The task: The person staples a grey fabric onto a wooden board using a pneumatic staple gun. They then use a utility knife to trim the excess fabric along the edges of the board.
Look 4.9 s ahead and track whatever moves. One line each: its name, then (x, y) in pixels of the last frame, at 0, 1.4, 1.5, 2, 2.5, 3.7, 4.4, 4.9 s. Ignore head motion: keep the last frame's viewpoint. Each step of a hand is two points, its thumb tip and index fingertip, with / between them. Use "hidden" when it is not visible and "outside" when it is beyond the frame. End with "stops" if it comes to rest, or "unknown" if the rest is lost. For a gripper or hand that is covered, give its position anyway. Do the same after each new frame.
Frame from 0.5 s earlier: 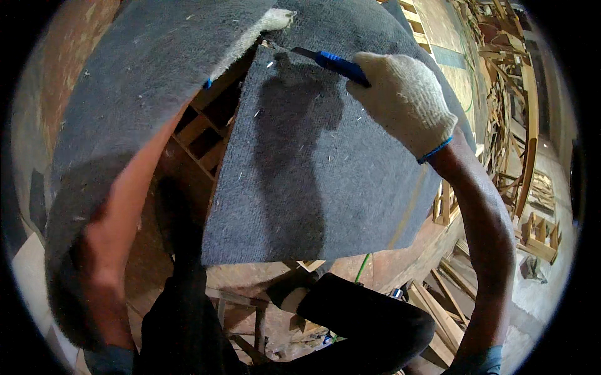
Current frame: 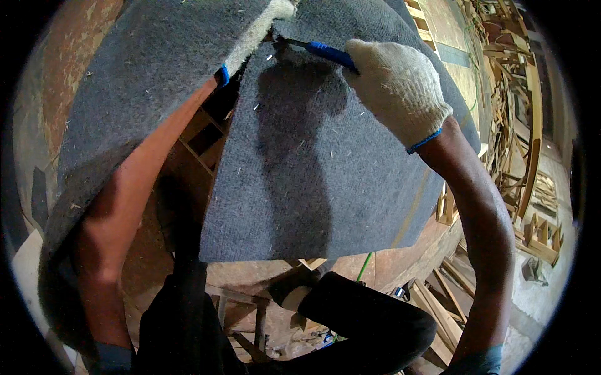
blue utility knife: (327, 53) (345, 62) (340, 62) (327, 58) (321, 57) (327, 56) (397, 109) (440, 146)
large grey fabric sheet: (202, 36) (205, 26) (203, 27) (208, 28) (210, 28) (212, 27) (288, 25) (303, 30)
left hand: (269, 33)/(277, 26) (260, 19)/(266, 8) (258, 16)/(266, 4) (263, 24)/(275, 21) (271, 18)/(269, 19) (268, 27)/(273, 26) (264, 20)/(258, 16) (233, 27)/(246, 14)
right hand: (351, 67)/(358, 64) (359, 84)/(369, 83) (355, 82)/(364, 81) (343, 78)/(351, 77) (338, 74)/(347, 74) (366, 73)/(368, 68) (409, 113)/(412, 113) (442, 151)/(444, 151)

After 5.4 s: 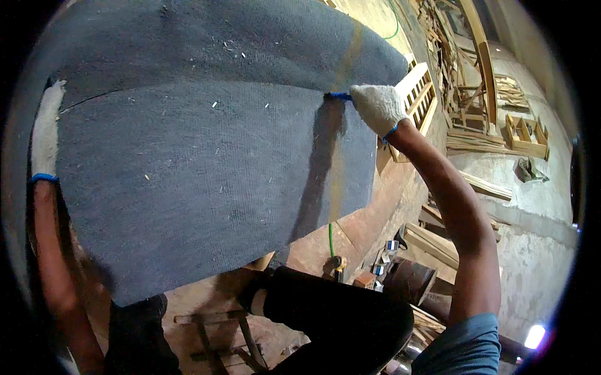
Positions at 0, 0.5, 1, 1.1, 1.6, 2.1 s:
blue utility knife: (342, 97) (370, 102) (396, 150) (390, 178) (335, 230) (335, 230)
large grey fabric sheet: (188, 45) (191, 47) (188, 45) (200, 50) (193, 43) (199, 41)
left hand: (56, 92)/(64, 81) (38, 108)/(44, 94) (29, 91)/(34, 91) (43, 95)/(49, 92) (39, 80)/(45, 83) (25, 124)/(43, 115)
right hand: (359, 99)/(362, 100) (381, 104)/(382, 105) (396, 158)/(399, 161) (386, 189)/(389, 194) (374, 168)/(359, 179) (375, 172)/(356, 168)

